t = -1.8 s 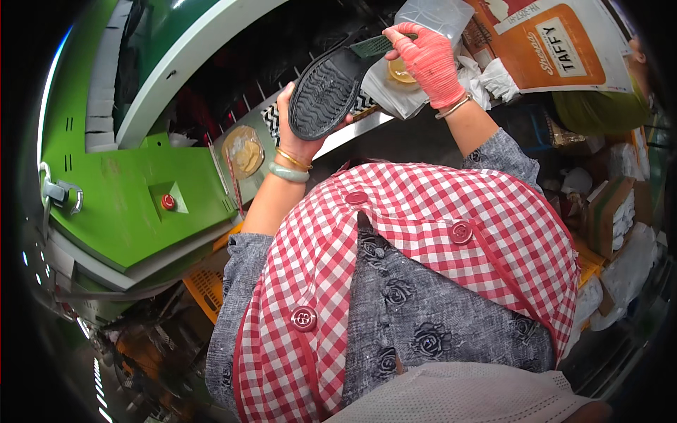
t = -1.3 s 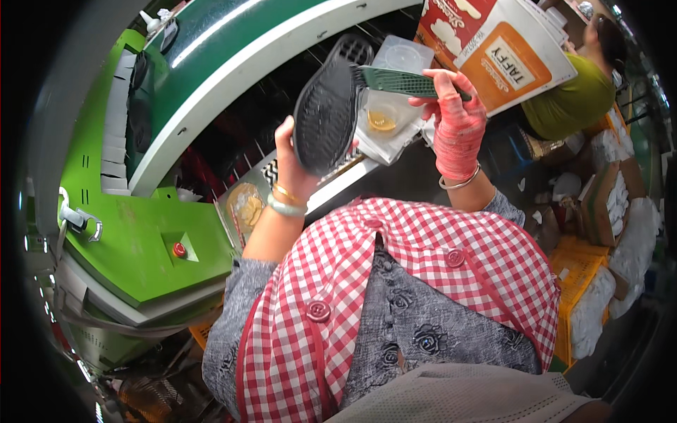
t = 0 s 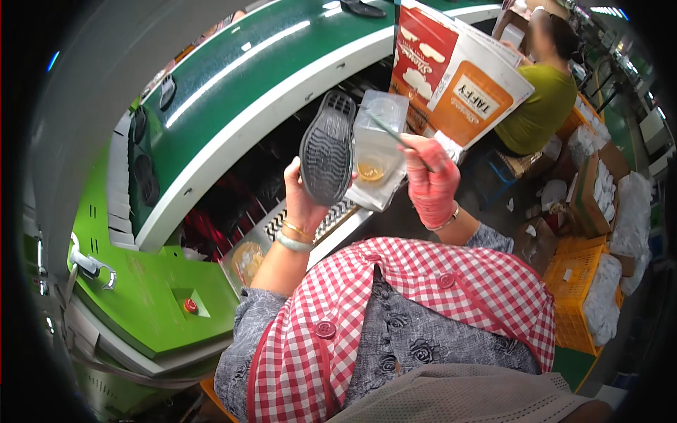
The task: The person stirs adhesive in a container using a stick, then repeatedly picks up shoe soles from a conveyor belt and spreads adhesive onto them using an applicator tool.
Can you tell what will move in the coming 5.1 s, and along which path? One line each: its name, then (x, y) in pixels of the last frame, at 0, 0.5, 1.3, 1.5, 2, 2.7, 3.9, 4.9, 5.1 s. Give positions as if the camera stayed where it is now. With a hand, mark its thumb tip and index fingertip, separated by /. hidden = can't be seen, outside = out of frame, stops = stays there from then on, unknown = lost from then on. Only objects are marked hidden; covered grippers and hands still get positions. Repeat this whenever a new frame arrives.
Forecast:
green adhesive applicator brush: (389, 131) (395, 141) (399, 158) (395, 160) (393, 159) (353, 173) (332, 206) (321, 218) (312, 221)
black shoe sole: (329, 146) (324, 30) hidden hidden hidden hidden hidden hidden hidden
black shoe sole: (146, 180) (146, 180) (183, 145) (263, 182) (312, 218) (314, 219) (308, 189) (328, 212) (337, 222)
left hand: (296, 149)/(335, 139) (269, 87)/(271, 81) (173, 182)/(187, 166) (263, 214)/(265, 187) (298, 231)/(321, 219) (277, 234)/(309, 211) (264, 207)/(299, 175) (280, 192)/(338, 182) (288, 190)/(340, 187)
right hand: (408, 149)/(408, 140) (416, 152)/(414, 143) (411, 147)/(411, 148) (404, 152)/(406, 152) (402, 151)/(402, 150) (377, 150)/(370, 158) (345, 183)/(340, 190) (316, 183)/(318, 195) (299, 185)/(303, 198)

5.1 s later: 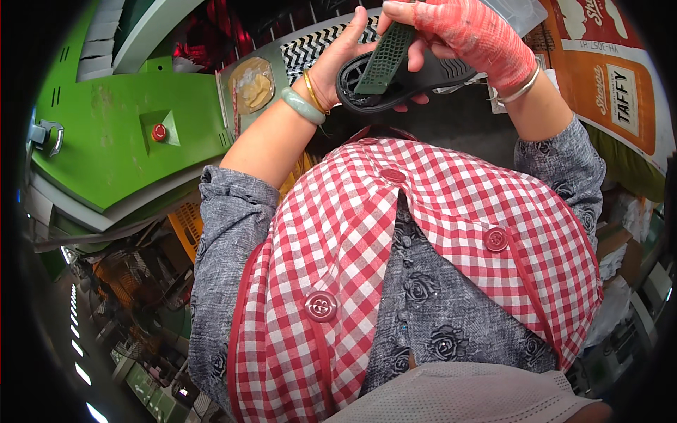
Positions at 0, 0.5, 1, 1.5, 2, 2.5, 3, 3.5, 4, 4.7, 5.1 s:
green adhesive applicator brush: (386, 56) (393, 64) (490, 33) (476, 50) (454, 51) (436, 37) (469, 12) outside (445, 53) (436, 47) (415, 84)
black shoe sole: (410, 74) (414, 86) (356, 36) (354, 74) (367, 45) (406, 25) (426, 25) (436, 27) (419, 23) (411, 27) (409, 46)
left hand: (355, 7)/(419, 37) (366, 13)/(423, 59) (319, 41)/(348, 22) (309, 85)/(348, 83) (324, 52)/(369, 52) (338, 27)/(409, 26) (363, 42)/(420, 40) (361, 53)/(418, 53) (350, 36)/(414, 46) (345, 25)/(414, 35) (339, 31)/(403, 42)
right hand: (396, 2)/(387, 22) (387, 16)/(383, 32) (527, 19)/(511, 20) (492, 49)/(487, 46) (493, 53)/(478, 51) (489, 39)/(462, 29) (517, 27)/(494, 13) (539, 14)/outside (490, 47)/(467, 48) (486, 40)/(462, 37) (463, 61)/(439, 69)

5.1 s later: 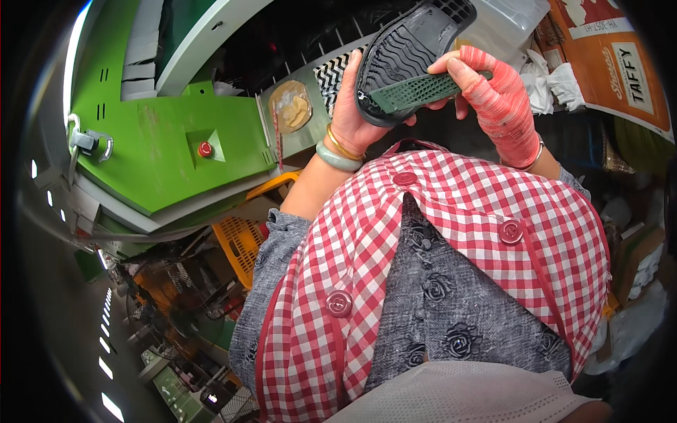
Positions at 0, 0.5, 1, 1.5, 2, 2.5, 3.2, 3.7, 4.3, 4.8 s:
green adhesive applicator brush: (417, 91) (387, 82) (418, 81) (450, 74) (435, 46) (435, 53) (464, 14) (559, 35) (514, 63) (514, 70)
black shoe sole: (410, 57) (392, 84) (412, 84) (441, 89) (414, 53) (416, 44) (417, 27) hidden hidden hidden
black shoe sole: hidden hidden hidden hidden hidden hidden hidden (151, 37) (172, 11) outside
left hand: (349, 53)/(408, 54) (357, 52)/(410, 59) (364, 49)/(409, 70) (361, 46)/(408, 71) (358, 41)/(405, 52) (361, 35)/(412, 43) (361, 30)/(408, 29) outside (182, 23)/(163, 45) outside
right hand: (455, 61)/(437, 74) (404, 36)/(401, 54) (425, 38)/(421, 53) (450, 42)/(447, 55) (470, 30)/(461, 33) (459, 41)/(452, 43) (497, 17)/(491, 14) (598, 78)/(584, 57) (547, 78)/(536, 72) (543, 80)/(534, 76)

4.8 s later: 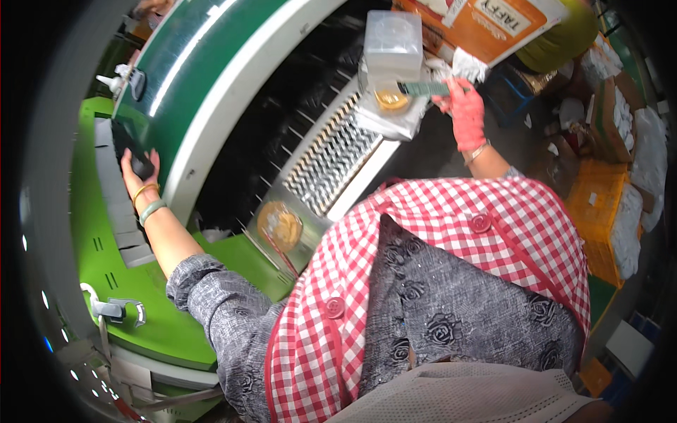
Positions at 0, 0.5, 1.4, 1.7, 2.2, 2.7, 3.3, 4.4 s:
green adhesive applicator brush: (425, 89) (408, 82) (397, 87) (379, 95) (366, 104) (366, 126) (371, 153) (346, 172)
black shoe sole: (132, 150) (310, 141) (339, 162) (341, 161) (357, 154) (351, 146) (349, 147) (376, 178)
left hand: (129, 150)/(136, 150) (296, 179)/(295, 142) (318, 173)/(326, 152) (301, 178)/(325, 150) (295, 179)/(339, 139) (284, 162)/(325, 118) (280, 148)/(321, 103) (308, 126)/(370, 123)
right hand: (452, 81)/(444, 82) (418, 76)/(417, 74) (409, 81)/(406, 78) (405, 79)/(398, 80) (395, 84)/(386, 87) (386, 103)/(378, 107) (389, 127)/(381, 131) (322, 147)/(334, 149)

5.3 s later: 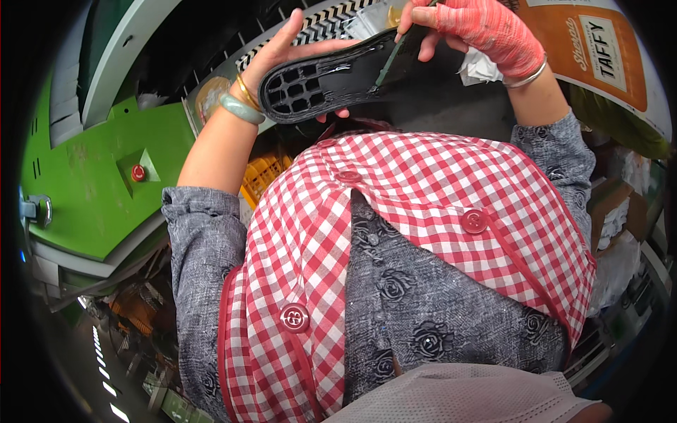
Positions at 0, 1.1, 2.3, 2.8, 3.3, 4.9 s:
green adhesive applicator brush: (394, 55) (431, 36) (383, 20) outside (385, 20) hidden
black shoe sole: (344, 76) (312, 46) (340, 26) (359, 15) (347, 21) (329, 82)
left hand: (293, 12)/(360, 47) (279, 79)/(305, 63) (293, 73)/(337, 42) (302, 86)/(345, 43) (286, 65)/(337, 38) (268, 54)/(322, 64)
right hand: (411, 7)/(401, 17) (453, 35)/(445, 32) (429, 12)/(408, 8) outside (435, 8)/(410, 7) unknown

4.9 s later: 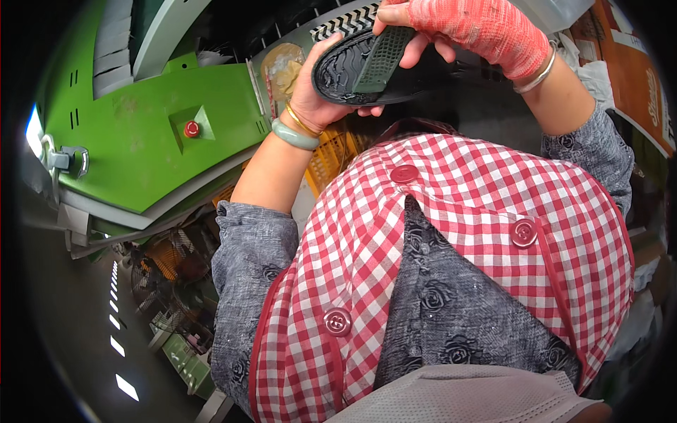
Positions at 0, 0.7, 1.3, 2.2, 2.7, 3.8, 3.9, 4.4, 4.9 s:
green adhesive applicator brush: hidden (434, 55) (412, 21) outside (378, 3) outside outside outside hidden
black shoe sole: (394, 68) (405, 65) (386, 29) (365, 6) outside outside outside outside hidden
left hand: (330, 33)/(387, 49) (326, 26)/(386, 40) (318, 22)/(378, 16) (308, 38)/(360, 9) (301, 39)/outside (350, 28)/outside (350, 26)/outside (345, 18)/outside unknown

